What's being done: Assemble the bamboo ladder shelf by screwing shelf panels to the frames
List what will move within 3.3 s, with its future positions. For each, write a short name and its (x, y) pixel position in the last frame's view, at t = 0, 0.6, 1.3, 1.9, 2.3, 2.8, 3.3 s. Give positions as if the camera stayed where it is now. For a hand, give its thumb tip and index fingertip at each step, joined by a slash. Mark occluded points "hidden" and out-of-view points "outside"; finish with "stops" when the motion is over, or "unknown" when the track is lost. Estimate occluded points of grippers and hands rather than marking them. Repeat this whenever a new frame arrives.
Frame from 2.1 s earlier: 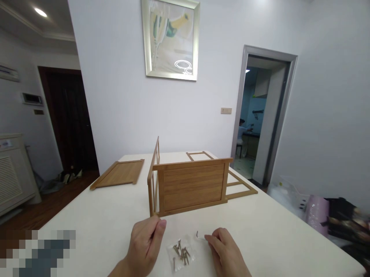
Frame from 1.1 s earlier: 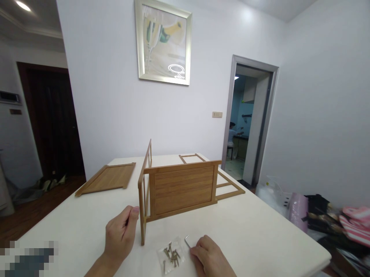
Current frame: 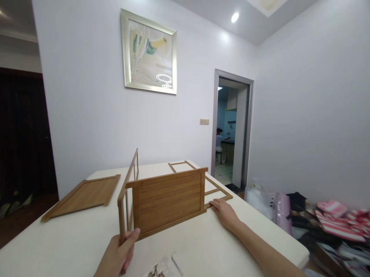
bamboo ladder frame with attached shelf panel: (159, 202) (149, 201) (161, 202) (152, 204) (141, 205) (138, 205) (137, 208)
bamboo ladder side frame: (209, 182) (203, 181) (209, 181) (203, 178) stops
left hand: (140, 227)/(130, 252) (123, 221)/(116, 241) (144, 226)/(134, 243) (122, 222)/(113, 238) (104, 224)/(103, 225) (101, 228)/(103, 227) (102, 229)/(105, 228)
right hand: (214, 206)/(209, 203) (213, 201)/(211, 201) (217, 198)/(216, 194) (217, 200)/(214, 197) (214, 201)/(211, 198) (215, 197)/(214, 195) (177, 227)/(171, 213)

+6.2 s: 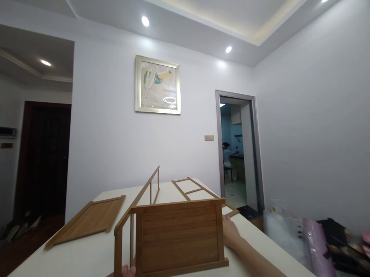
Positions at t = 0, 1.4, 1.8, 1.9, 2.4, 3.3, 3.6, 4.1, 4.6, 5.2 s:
bamboo ladder frame with attached shelf panel: hidden hidden hidden (173, 235) (176, 231) (214, 212) (226, 216) (214, 202) (205, 202) (189, 203)

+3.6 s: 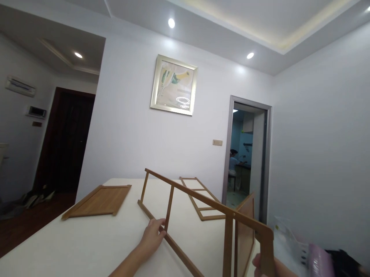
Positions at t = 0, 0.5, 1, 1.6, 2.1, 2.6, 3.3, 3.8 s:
bamboo ladder frame with attached shelf panel: (228, 223) (218, 207) (210, 205) (194, 203) (175, 199) (168, 199) (177, 199) (180, 198)
bamboo ladder side frame: (201, 195) (201, 195) (201, 195) (201, 195) (201, 195) (201, 195) (209, 202) (213, 205)
left hand: (162, 231)/(165, 220) (170, 248)/(171, 249) (169, 260)/(168, 262) (146, 254)/(145, 257) (129, 251)/(130, 253) (126, 253)/(124, 256) (137, 249)/(134, 254) (144, 248)/(142, 253)

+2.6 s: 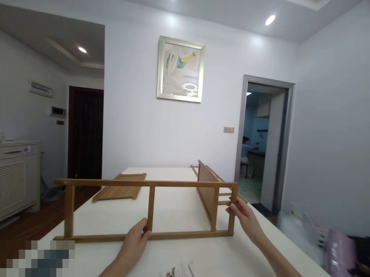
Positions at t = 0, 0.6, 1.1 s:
bamboo ladder frame with attached shelf panel: (182, 185) (191, 185) (194, 185)
bamboo ladder side frame: (216, 183) (223, 189) (226, 192)
left hand: (148, 230)/(147, 233) (157, 228)/(155, 231) (164, 227)/(162, 231)
right hand: (231, 202)/(229, 198) (239, 209)/(232, 203) (231, 203)/(230, 202)

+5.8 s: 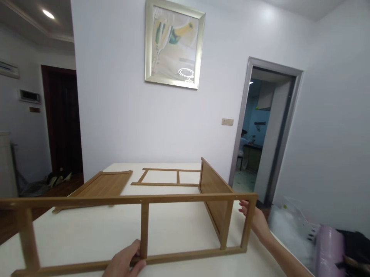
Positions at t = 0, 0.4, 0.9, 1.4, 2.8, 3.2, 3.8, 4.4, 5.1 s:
bamboo ladder frame with attached shelf panel: (185, 199) (193, 194) (201, 195) (202, 195) (204, 197) (203, 197) stops
bamboo shelf panel: (98, 188) (98, 188) (98, 188) (98, 188) (98, 188) (98, 188) (98, 188) (95, 189) (95, 197)
left hand: (140, 258)/(141, 259) (155, 254)/(158, 249) (153, 259)/(155, 261) (155, 259)/(156, 261) (157, 256)/(154, 264) (158, 252)/(155, 262) (134, 222)/(131, 224) (117, 210)/(116, 199) (115, 210)/(116, 210)
right hand: (241, 202)/(241, 201) (256, 229)/(251, 233) (270, 232)/(264, 234) (244, 241)/(247, 246) (203, 236)/(205, 246) (203, 236)/(204, 246) (202, 236)/(204, 246) stops

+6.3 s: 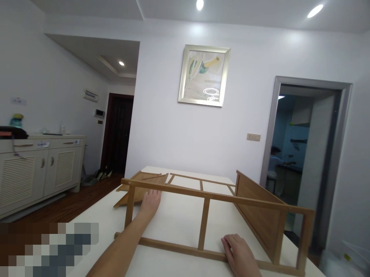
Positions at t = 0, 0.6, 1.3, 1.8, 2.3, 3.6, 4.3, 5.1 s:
bamboo shelf panel: (143, 191) (174, 178) (193, 195) (198, 200) (207, 200) (207, 204) stops
left hand: (155, 195)/(158, 193) (174, 183)/(175, 185) (189, 182)/(190, 184) (195, 182)/(195, 184) (199, 215)/(199, 223) (197, 228)/(200, 215) (200, 228)/(203, 223) (203, 236)/(202, 225)

